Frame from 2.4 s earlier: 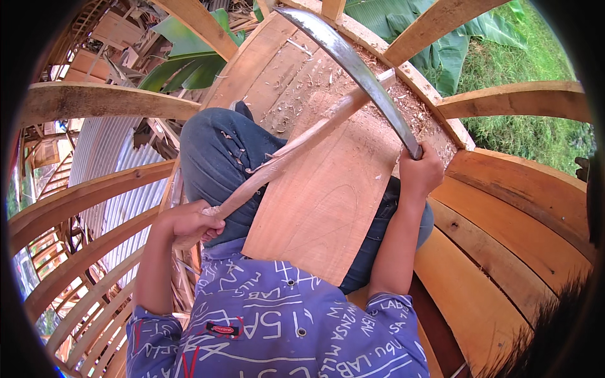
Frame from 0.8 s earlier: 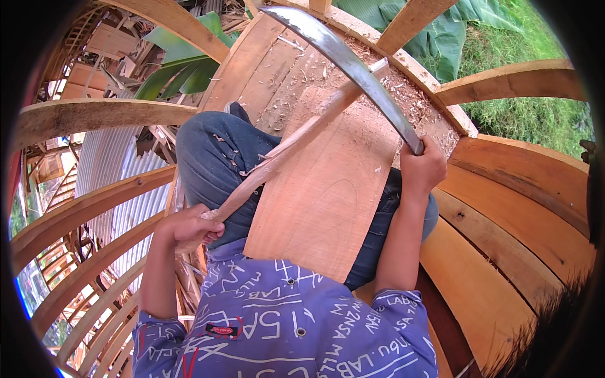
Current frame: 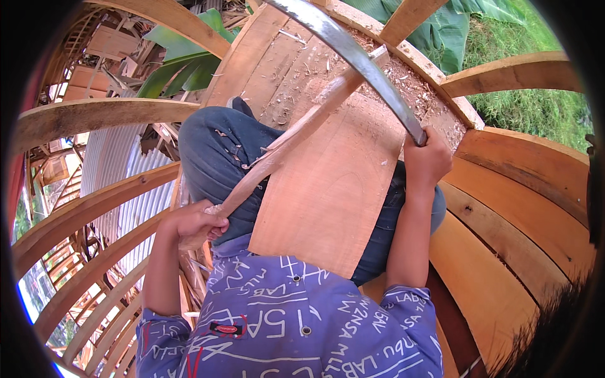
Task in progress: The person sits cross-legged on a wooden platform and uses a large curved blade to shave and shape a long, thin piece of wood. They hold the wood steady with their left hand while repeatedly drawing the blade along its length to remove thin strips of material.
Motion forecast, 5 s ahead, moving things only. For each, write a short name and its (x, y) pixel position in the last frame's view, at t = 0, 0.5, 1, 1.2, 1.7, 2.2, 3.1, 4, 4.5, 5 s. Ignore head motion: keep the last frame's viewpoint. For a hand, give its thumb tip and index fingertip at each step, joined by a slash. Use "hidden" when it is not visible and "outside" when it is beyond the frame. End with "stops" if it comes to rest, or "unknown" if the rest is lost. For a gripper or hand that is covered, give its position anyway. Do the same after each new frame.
large curved machete: (367, 66) (322, 87) (330, 78) (329, 79) (345, 75) (348, 70) (307, 122) (334, 121) (339, 109) (332, 108)
long thin wooden stick: (285, 144) (282, 143) (285, 144) (284, 145) (295, 139) (284, 143) (301, 148) (312, 156) (313, 154) (307, 151)
left hand: (228, 223)/(218, 233) (225, 222)/(215, 232) (226, 223)/(217, 233) (227, 223)/(219, 234) (234, 228)/(224, 234) (228, 230)/(212, 229) (239, 228)/(224, 225) (240, 228)/(225, 224) (239, 229)/(223, 223) (235, 225)/(221, 221)
right hand: (416, 135)/(419, 140) (398, 127)/(403, 132) (405, 129)/(408, 131) (402, 128)/(405, 126) (407, 132)/(412, 129) (409, 130)/(416, 129) (392, 126)/(402, 141) (418, 129)/(426, 141) (420, 144)/(428, 150) (408, 158)/(413, 158)

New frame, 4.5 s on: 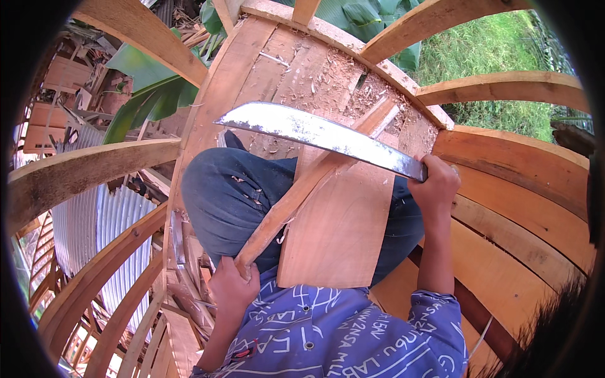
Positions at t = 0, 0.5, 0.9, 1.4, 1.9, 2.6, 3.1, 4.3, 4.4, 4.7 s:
large curved machete: (338, 138) (331, 138) (326, 143) (350, 132) (336, 132) (327, 135) (360, 117) (331, 135) (330, 151) (331, 146)
long thin wooden stick: (310, 181) (303, 179) stops
right hand: (415, 164)/(423, 169) (404, 177)/(409, 176) (404, 174)/(412, 178) (413, 166)/(418, 169) (403, 176)/(410, 177) (404, 171)/(411, 171) (418, 161)/(423, 162) (409, 166)/(414, 164) stops

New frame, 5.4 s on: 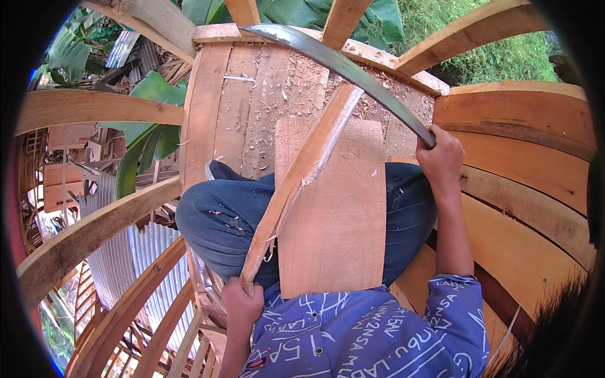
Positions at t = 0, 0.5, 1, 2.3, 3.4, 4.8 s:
large curved machete: (361, 79) (344, 90) (327, 85) (341, 63) (353, 65) (307, 151)
long thin wooden stick: (295, 181) (276, 178) (259, 174) (259, 177) (288, 187) (278, 193)
left hand: (255, 284)/(245, 288) (247, 285)/(238, 289) (243, 280)/(234, 287) (252, 276)/(233, 283) (263, 279)/(249, 278) (247, 271)/(241, 288)
right hand: (424, 136)/(428, 135) (399, 134)/(401, 130) (374, 127)/(375, 123) (383, 126)/(388, 132) (387, 125)/(396, 134) (376, 144)/(386, 144)

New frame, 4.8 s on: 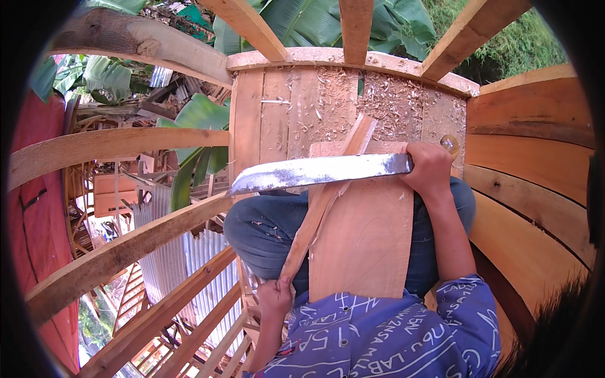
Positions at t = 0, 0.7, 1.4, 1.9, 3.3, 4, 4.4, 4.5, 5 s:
large curved machete: (338, 168) (338, 164) (344, 151) (349, 143) (340, 174) (336, 163) (335, 177) (352, 133) (346, 118)
left hand: (287, 275)/(282, 291) (289, 274)/(283, 289) (284, 270)/(279, 290) (281, 269)/(277, 289) (276, 270)/(275, 290) stops
right hand: (403, 157)/(412, 156) (405, 161)/(412, 160) (410, 159)/(416, 156) (415, 159)/(420, 155) (410, 155)/(414, 155) (407, 156)/(413, 154) (401, 156)/(409, 153) (411, 148)/(420, 147) (417, 147)/(423, 147)

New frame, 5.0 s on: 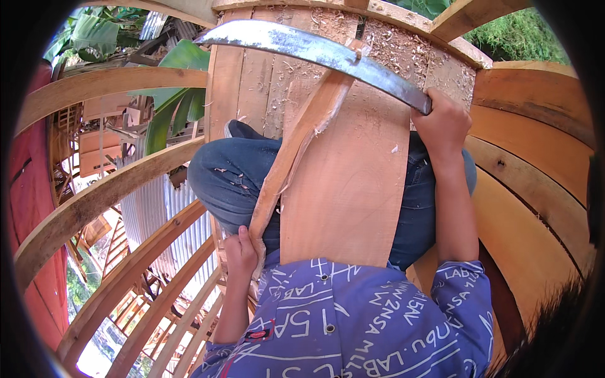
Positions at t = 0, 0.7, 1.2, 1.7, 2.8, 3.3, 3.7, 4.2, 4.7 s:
large curved machete: (340, 59) (331, 82) (375, 40) (358, 51) (347, 76) (351, 71) (355, 74) (342, 78) (342, 81)
long thin wooden stick: (293, 151) (293, 153) (314, 171) (290, 193) stops
left hand: (242, 224)/(249, 238) (244, 223)/(248, 239) (243, 237)/(242, 249) (283, 375)/(273, 325) outside outside outside unknown
right hand: (419, 102)/(426, 104) (418, 106)/(425, 103) (429, 100)/(435, 103) (429, 102)/(433, 99) (417, 104)/(422, 100) (424, 101)/(425, 93) (409, 103)/(413, 98) (414, 105)/(416, 97) (419, 107)/(420, 98)

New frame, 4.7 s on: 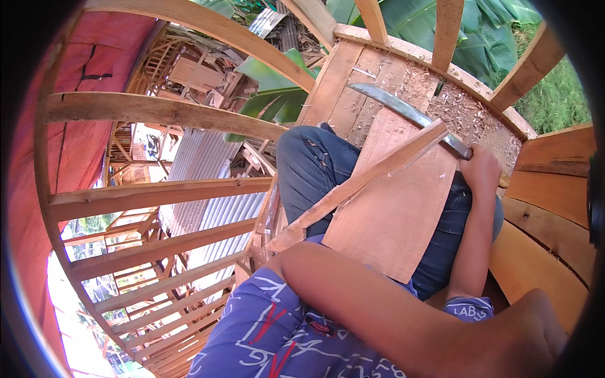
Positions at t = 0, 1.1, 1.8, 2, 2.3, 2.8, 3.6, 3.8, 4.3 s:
large curved machete: (421, 120) (427, 116) (459, 113) (453, 104) (465, 89) (449, 90) (419, 120) (377, 146) (472, 100)
long thin wooden stick: (357, 183) (357, 183) (392, 196) (386, 179) (389, 181) (401, 191) (392, 193) (385, 189) (395, 190)
right hand: (472, 157)/(475, 151) (470, 156)/(475, 151) (481, 157)/(488, 157) (478, 152)/(488, 157) (483, 147)/(492, 159) (469, 151)/(479, 159) (459, 179)/(466, 176) (438, 181)/(443, 175) (488, 154)/(494, 158)

